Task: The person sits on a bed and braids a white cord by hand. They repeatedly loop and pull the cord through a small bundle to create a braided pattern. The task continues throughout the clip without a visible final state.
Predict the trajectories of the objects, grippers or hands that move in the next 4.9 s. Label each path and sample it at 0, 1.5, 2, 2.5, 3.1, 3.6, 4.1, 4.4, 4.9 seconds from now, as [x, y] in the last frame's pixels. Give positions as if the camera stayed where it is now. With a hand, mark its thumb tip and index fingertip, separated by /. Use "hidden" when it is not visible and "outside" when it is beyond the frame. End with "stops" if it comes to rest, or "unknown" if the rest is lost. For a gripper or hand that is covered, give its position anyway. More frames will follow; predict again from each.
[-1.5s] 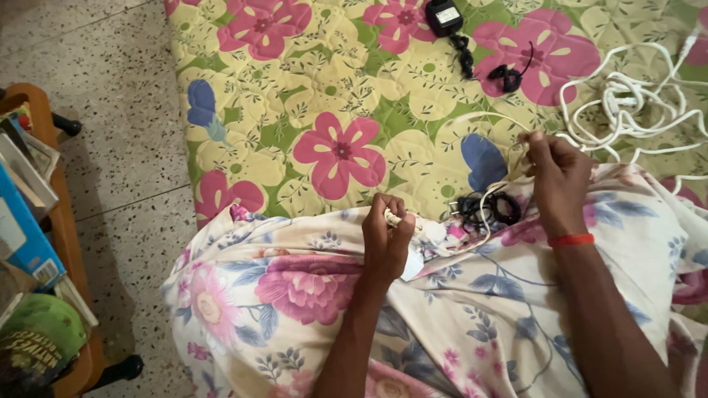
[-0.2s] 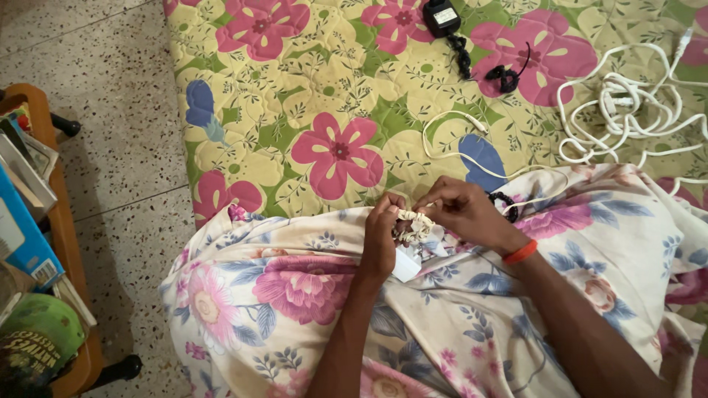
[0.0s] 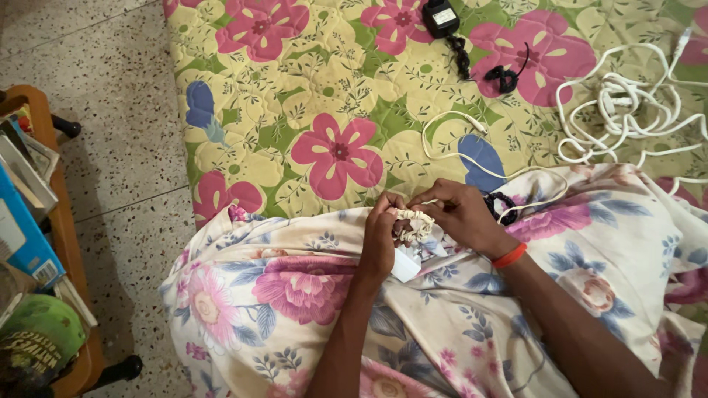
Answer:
white charger with cream cord: [413, 227] [410, 216] [410, 221] [405, 219] [420, 216] [419, 214] [410, 215] stops
left hand: [393, 209]/[402, 209] [406, 205]/[404, 197] [399, 201]/[406, 198] [387, 204]/[397, 199] [409, 208]/[418, 204] [413, 211]/[414, 200] [403, 207]/[396, 196] [389, 205]/[382, 193] [395, 209]/[389, 197]
right hand: [420, 208]/[413, 203] [422, 217]/[420, 206] [416, 223]/[415, 214] [414, 219]/[413, 206] [423, 214]/[420, 199] [422, 211]/[429, 200] [423, 217]/[421, 198] [438, 215]/[438, 217] [422, 226]/[418, 214]

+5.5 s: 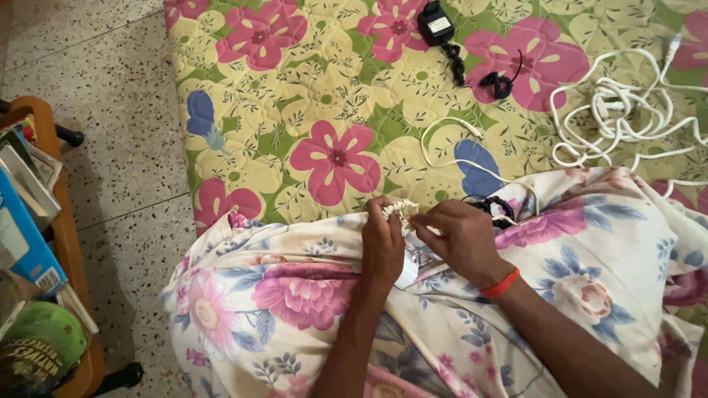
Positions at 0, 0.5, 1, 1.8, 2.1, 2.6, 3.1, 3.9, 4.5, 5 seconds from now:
white charger with cream cord: [404, 218] [415, 220] [419, 217] [420, 221] [423, 225] [420, 229] [406, 233] [392, 240] [380, 241] [377, 237]
left hand: [394, 214]/[388, 203] [410, 219]/[406, 207] [413, 222]/[410, 207] [414, 221]/[409, 211] [414, 225]/[411, 215] [412, 230]/[410, 222] [428, 227]/[405, 228] [386, 223]/[383, 225] [365, 217]/[371, 222] [361, 218]/[367, 220]
right hand: [418, 228]/[417, 219] [416, 220]/[416, 204] [421, 222]/[409, 212] [444, 208]/[423, 201] [434, 206]/[421, 199] [446, 187]/[437, 178] [443, 187]/[435, 183] [438, 219]/[433, 195] [431, 223]/[422, 203] [453, 179]/[445, 166]

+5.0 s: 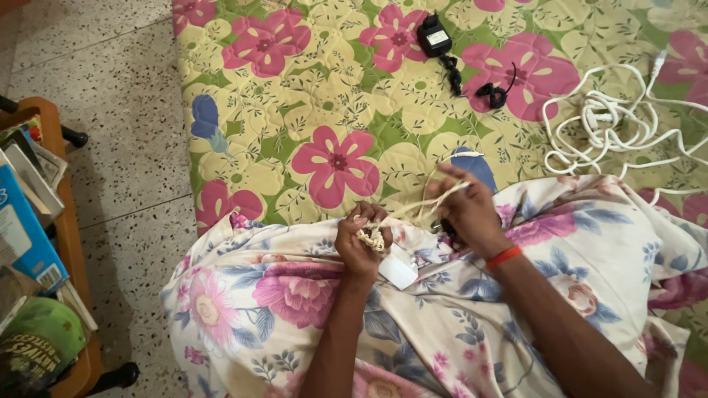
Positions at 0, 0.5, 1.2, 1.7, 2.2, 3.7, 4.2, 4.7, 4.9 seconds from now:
white charger with cream cord: [374, 238] [373, 236] [387, 237] [392, 234] [396, 233] [408, 234] [422, 234] [404, 223] [401, 223]
left hand: [358, 219]/[364, 221] [359, 213]/[365, 216] [376, 224]/[383, 217] [385, 229]/[388, 220] [390, 218]/[386, 218] [391, 201]/[400, 215] [416, 214]/[417, 220] [391, 204]/[394, 206] [387, 203]/[392, 205]
right hand: [447, 182]/[440, 169] [479, 173]/[487, 162] [416, 224]/[416, 218] [482, 176]/[486, 180] [453, 225]/[444, 207] [432, 206]/[428, 207] [441, 196]/[433, 190] [409, 227]/[406, 219] [402, 232]/[398, 220]

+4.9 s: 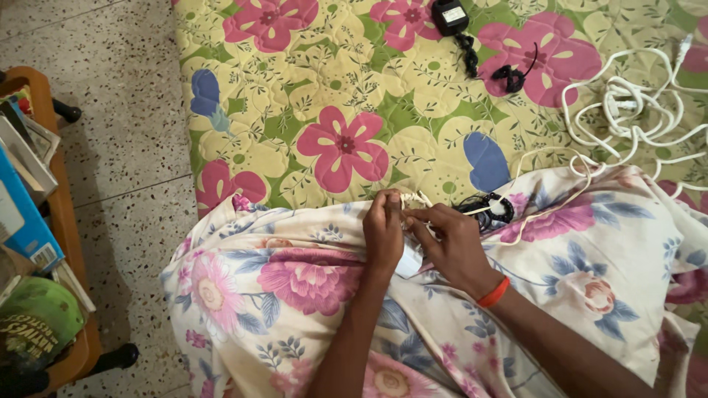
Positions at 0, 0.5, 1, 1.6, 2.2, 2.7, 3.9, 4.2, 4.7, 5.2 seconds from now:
white charger with cream cord: [409, 214] [411, 218] [414, 216] [420, 217] [411, 210] [420, 207] [425, 209] [423, 211] [418, 211] [410, 213]
left hand: [394, 193]/[400, 195] [404, 192]/[413, 192] [406, 193]/[413, 192] [419, 199]/[421, 197] [399, 192]/[403, 192] [406, 195]/[410, 190] [425, 206]/[422, 194] [424, 211]/[419, 195] [411, 209]/[406, 195] [400, 209]/[396, 199]
right hand: [411, 224]/[407, 212] [421, 220]/[416, 214] [423, 209]/[433, 207] [434, 206]/[432, 195] [420, 216]/[419, 205] [426, 208]/[441, 183] [429, 208]/[434, 194] [433, 208]/[435, 193] [433, 222]/[421, 199] [425, 220]/[414, 205]

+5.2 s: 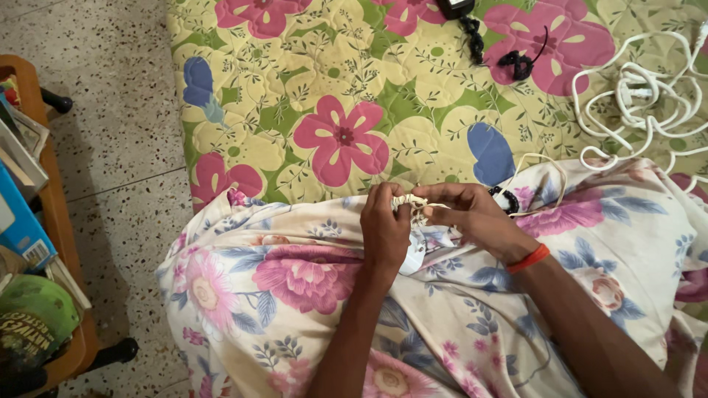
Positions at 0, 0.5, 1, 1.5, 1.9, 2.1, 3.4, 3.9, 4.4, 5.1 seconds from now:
white charger with cream cord: [413, 207] [417, 208] [410, 210] [403, 208] [409, 208] [401, 206] [427, 216] [419, 215] [407, 218] [416, 221]
left hand: [402, 202]/[398, 192] [404, 206]/[404, 197] [396, 212]/[394, 191] [390, 205]/[386, 190] [399, 211]/[394, 193] [390, 209]/[389, 190] [407, 218]/[417, 201] [400, 217]/[405, 192] [401, 209]/[409, 191] [406, 211]/[416, 194]
right hand: [428, 214]/[417, 198] [419, 213]/[425, 202] [432, 227]/[423, 201] [426, 211]/[423, 198] [416, 228]/[413, 220] [415, 222]/[406, 208] [427, 223]/[405, 203] [495, 151]/[494, 128] [476, 163]/[466, 177] [428, 213]/[428, 223]

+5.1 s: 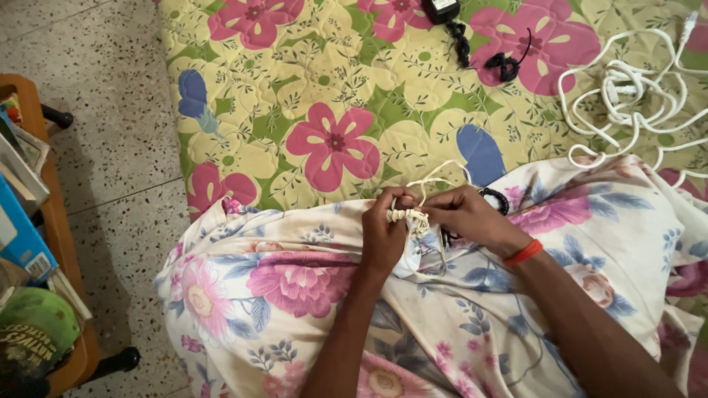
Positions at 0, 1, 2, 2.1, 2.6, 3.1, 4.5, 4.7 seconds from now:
white charger with cream cord: [413, 221] [411, 222] [421, 224] [423, 222] [428, 213] [430, 210] [410, 199] [410, 199]
left hand: [403, 211]/[412, 195] [398, 221]/[395, 173] [413, 216]/[420, 205] [413, 217]/[418, 206] [425, 219]/[423, 198] [422, 203]/[423, 193] [408, 194]/[405, 183] [410, 196]/[409, 185]
right hand: [425, 213]/[425, 223] [546, 152]/[552, 106] [438, 210]/[428, 185] [425, 220]/[418, 198] [445, 191]/[446, 181] [448, 190]/[444, 182] [421, 205]/[431, 184] [423, 203]/[424, 187]

